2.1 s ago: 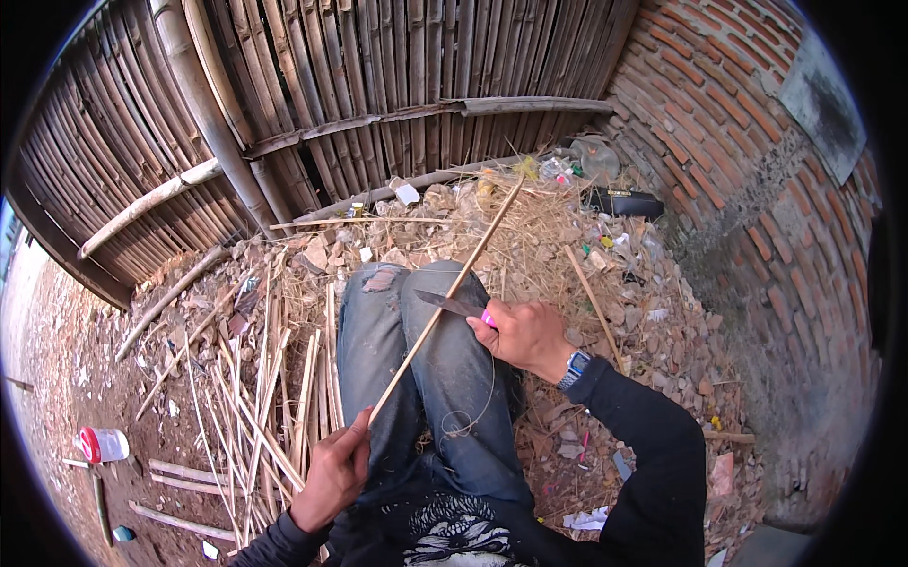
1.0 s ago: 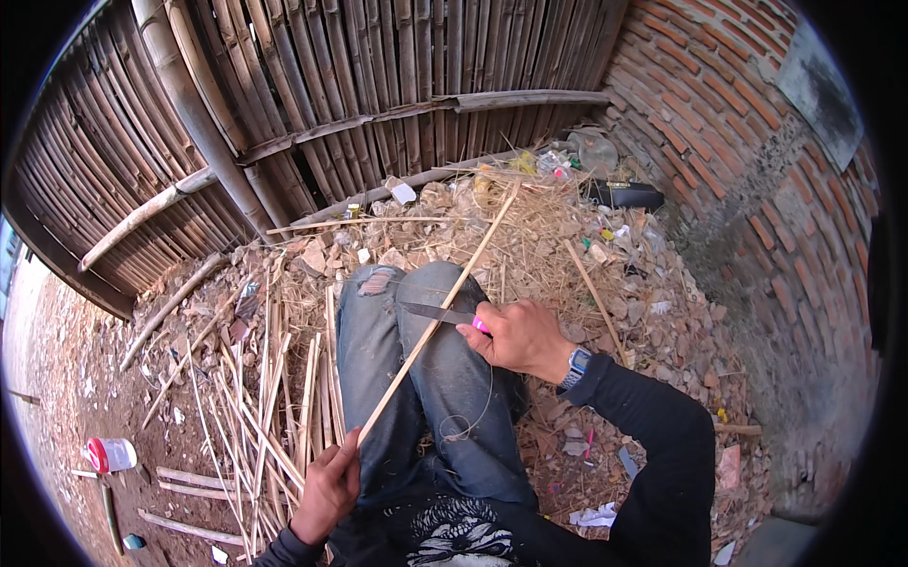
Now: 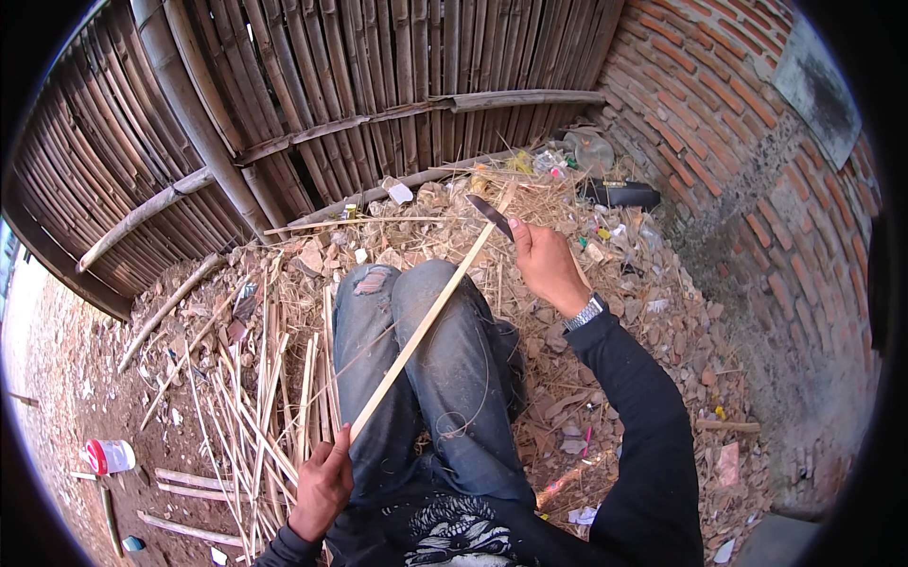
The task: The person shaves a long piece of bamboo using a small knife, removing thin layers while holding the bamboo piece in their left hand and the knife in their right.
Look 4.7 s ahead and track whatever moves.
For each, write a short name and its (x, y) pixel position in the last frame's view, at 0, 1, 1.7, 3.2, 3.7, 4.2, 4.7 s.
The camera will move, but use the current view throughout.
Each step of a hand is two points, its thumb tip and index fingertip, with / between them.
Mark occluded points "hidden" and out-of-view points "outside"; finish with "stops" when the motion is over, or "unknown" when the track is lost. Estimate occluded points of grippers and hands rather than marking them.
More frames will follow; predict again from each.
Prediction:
long bamboo strip: (430, 318) (452, 292) (453, 278) (465, 279) (462, 280) (444, 301) (465, 275)
small knife with pink handle: (501, 224) (417, 342) (441, 318) (533, 195) (445, 319) (513, 221) (437, 357)
left hand: (342, 457)/(347, 425) (381, 414)/(385, 389) (397, 393)/(396, 372) (397, 391)/(398, 362) (397, 399)/(391, 368) (350, 475)/(353, 457) (371, 431)/(373, 405)
right hand: (519, 211)/(525, 239) (448, 328)/(466, 340) (469, 297)/(478, 316) (532, 197)/(535, 229) (461, 317)/(477, 335) (529, 229)/(532, 254) (460, 347)/(480, 361)

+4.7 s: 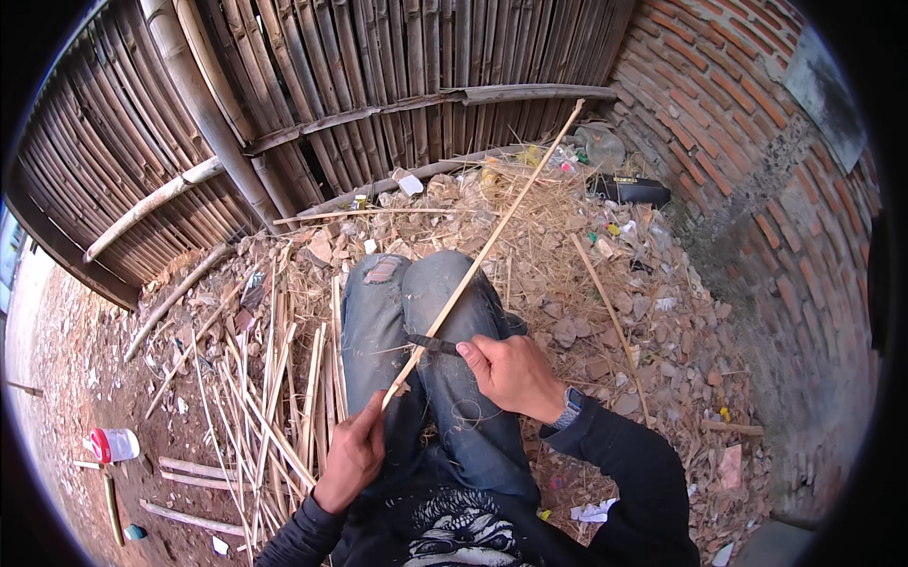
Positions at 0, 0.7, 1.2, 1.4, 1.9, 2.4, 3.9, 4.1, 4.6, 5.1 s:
long bamboo strip: (475, 266) (480, 263) (483, 263) (475, 262) (471, 260) (472, 257) (486, 264) (486, 262) (466, 226) (476, 158)
small knife with pink handle: (445, 347) (523, 231) (533, 211) (456, 297) (484, 257) (499, 211) (452, 325) (421, 366) (691, 199) (519, 124)
left hand: (377, 421)/(380, 396) (406, 389)/(408, 364) (411, 383)/(410, 359) (405, 383)/(402, 360) (412, 378)/(413, 356) (415, 376)/(420, 359) (407, 368)/(410, 341) (415, 363)/(419, 345) (385, 363)/(403, 365) (413, 324)/(424, 302)
right hand: (469, 338)/(488, 353) (528, 246)/(530, 268) (530, 230)/(539, 262) (481, 287)/(499, 310) (502, 258)/(516, 284) (506, 226)/(516, 252) (455, 333)/(463, 328) (437, 361)/(451, 362) (656, 199)/(650, 210) (485, 154)/(509, 126)

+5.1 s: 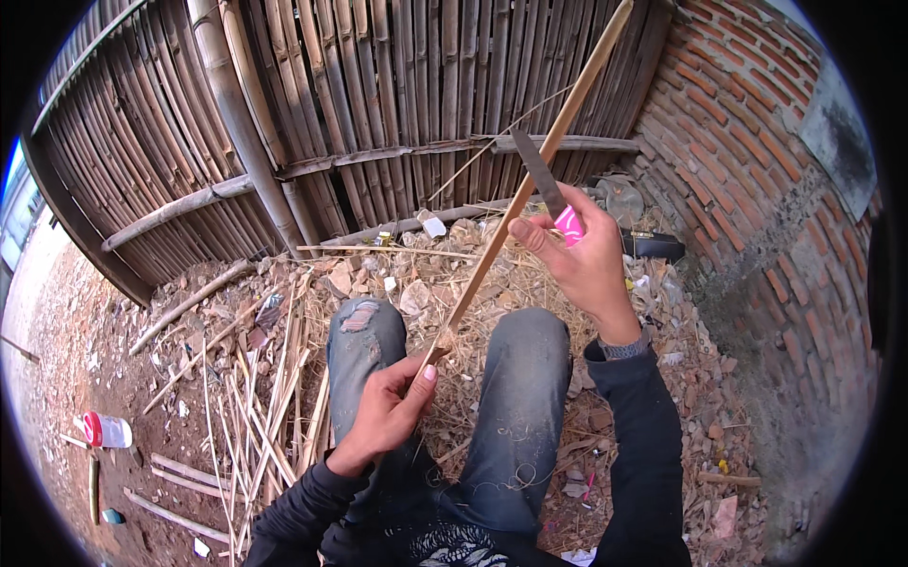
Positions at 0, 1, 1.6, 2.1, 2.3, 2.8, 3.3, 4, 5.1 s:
long bamboo strip: (508, 223) (529, 193) (476, 234) (467, 226) (519, 267) (478, 246) (495, 283) (439, 304) (472, 244)
small knife with pink handle: (550, 194) (572, 155) (465, 278) (472, 272) (617, 161) (483, 279) (572, 203) (652, 182) (472, 287)
left hand: (433, 371)/(444, 351) (443, 290)/(446, 300) (446, 288)/(458, 292) (435, 296)/(447, 297) (448, 334)/(463, 339) (438, 299)/(456, 308) (443, 326)/(447, 339) (346, 400)/(354, 417) (447, 309)/(454, 318)
right hand: (517, 223)/(540, 193) (560, 158)/(557, 182) (474, 291)/(483, 286) (481, 270)/(505, 268) (603, 171)/(611, 201) (494, 278)/(515, 297) (561, 212)/(574, 236) (651, 186)/(652, 211) (480, 288)/(502, 304)

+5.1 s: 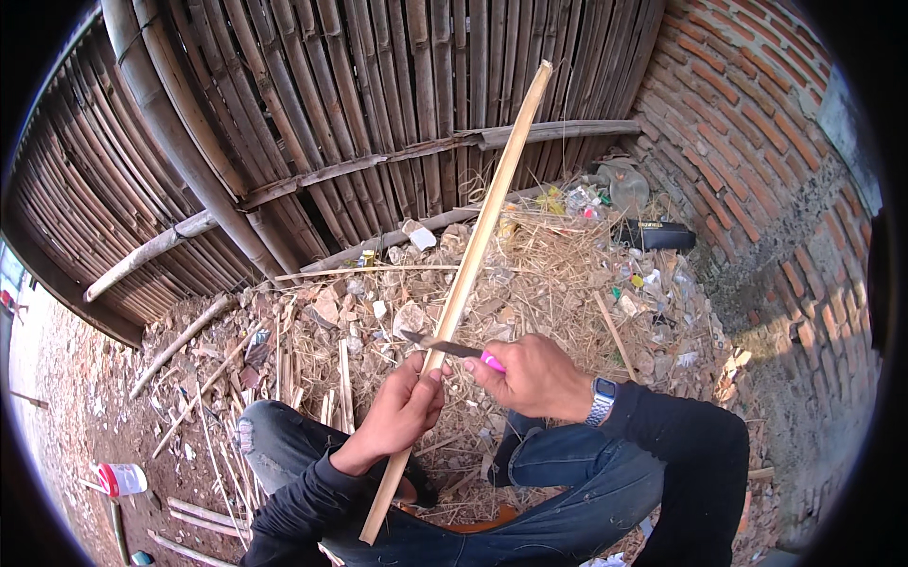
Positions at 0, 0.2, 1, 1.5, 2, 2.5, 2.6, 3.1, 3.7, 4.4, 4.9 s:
long bamboo strip: (460, 293) (452, 306) (428, 323) (460, 353) (439, 370) (439, 366) (450, 366) (459, 374) (448, 392) (428, 344) (438, 341)
small knife with pink handle: (464, 352) (458, 351) (608, 189) (522, 251) (536, 232) (590, 197) (600, 190) (615, 189) (645, 186) (612, 205) (589, 218)
left hand: (437, 378)/(446, 385) (431, 386)/(437, 396) (372, 469)/(381, 476) (433, 425)/(447, 419) (403, 448)/(414, 468) (402, 440)/(408, 460) (411, 442)/(416, 462) (428, 441)/(427, 458) (422, 438)/(422, 456) (412, 391)/(420, 412) (426, 373)/(438, 386)
right hand: (474, 358)/(501, 364) (467, 358)/(498, 356) (600, 199)/(581, 229) (507, 266)/(518, 293) (539, 256)/(555, 267) (571, 204)/(563, 230) (577, 194)/(566, 217) (577, 221)/(593, 233) (607, 205)/(623, 212) (621, 304)/(628, 303) (594, 236)/(611, 224)

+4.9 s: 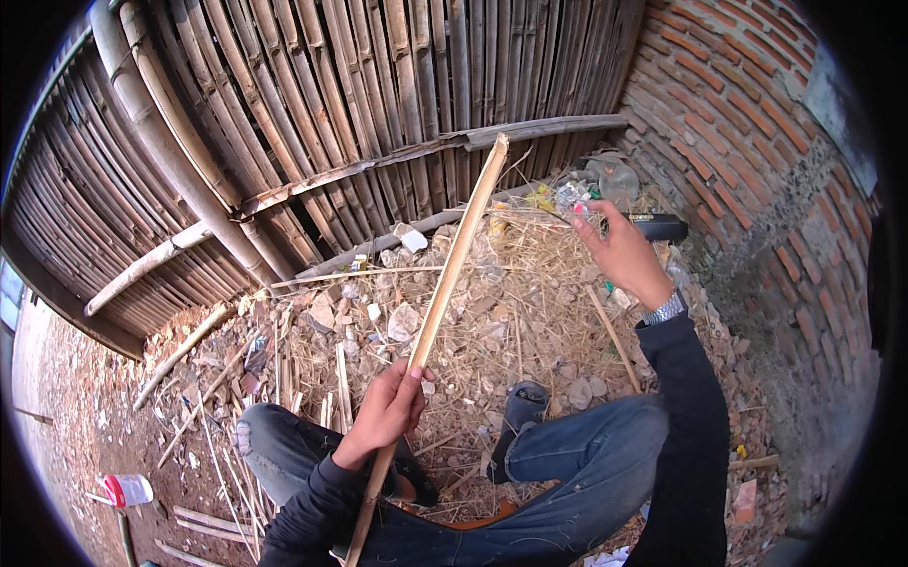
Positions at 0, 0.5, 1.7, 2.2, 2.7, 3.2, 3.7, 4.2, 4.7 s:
long bamboo strip: (427, 337) (424, 343) (416, 340) (395, 341) (401, 351) (398, 359) (413, 366) (401, 371) (416, 370)
small knife with pink handle: (573, 211) (582, 268) (469, 304) (447, 352) (478, 286) (481, 288) (545, 234) (486, 276) (532, 240)
left hand: (416, 369)/(430, 382) (417, 364)/(429, 376) (413, 359)/(427, 370) (396, 356)/(410, 366) (400, 362)/(407, 377) (395, 375)/(405, 392) (405, 398)/(415, 413) (394, 407)/(404, 423) (396, 439)/(407, 453)
right hand: (578, 229)/(597, 217) (593, 251)/(611, 265) (486, 307)/(507, 306) (453, 362)/(487, 365) (473, 310)/(504, 315) (484, 300)/(513, 299) (547, 247)/(572, 268) (497, 281)/(528, 287) (518, 251)/(520, 273)

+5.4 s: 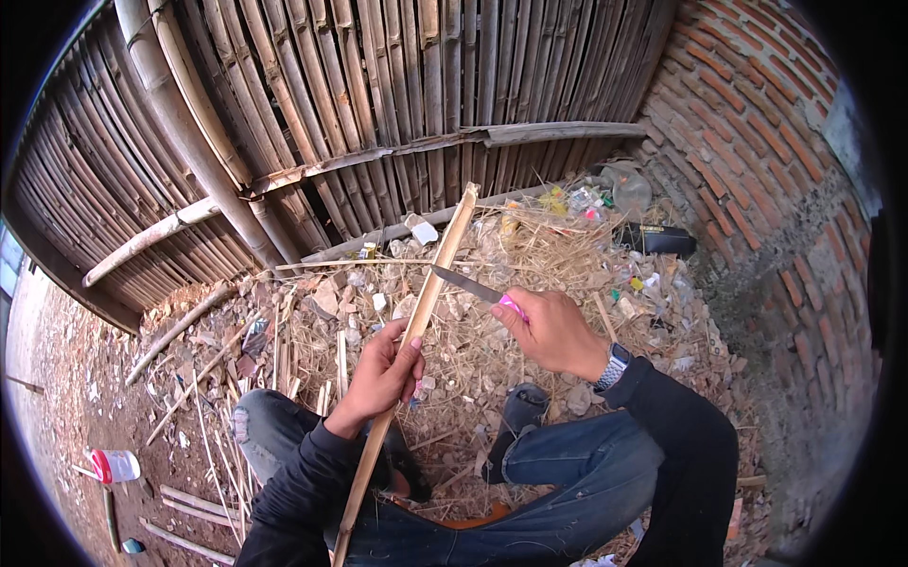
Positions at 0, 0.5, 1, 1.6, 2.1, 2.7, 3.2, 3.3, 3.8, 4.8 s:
long bamboo strip: (402, 364) (390, 361) (398, 359) (406, 364) (405, 361) (422, 382) (374, 365) (403, 368) (429, 380) (404, 398)
small knife with pink handle: (488, 293) (482, 295) (572, 226) (564, 209) (536, 245) (538, 233) (516, 264) (519, 257) (482, 294) (489, 258)
left hand: (420, 339)/(425, 324) (406, 338)/(415, 327) (410, 350)/(423, 339) (410, 361)/(423, 352) (406, 360)/(428, 349) (436, 379)/(444, 369) (378, 337)/(400, 331) (400, 351)/(430, 351) (428, 368)/(449, 368) (410, 371)/(437, 353)
right hand: (494, 311)/(514, 315) (489, 307)/(512, 305) (576, 237)/(590, 261) (555, 226)/(581, 247) (507, 276)/(541, 288) (509, 284)/(539, 282) (496, 320)/(520, 318) (489, 305)/(502, 303) (479, 342)/(516, 331) (481, 286)/(509, 304)

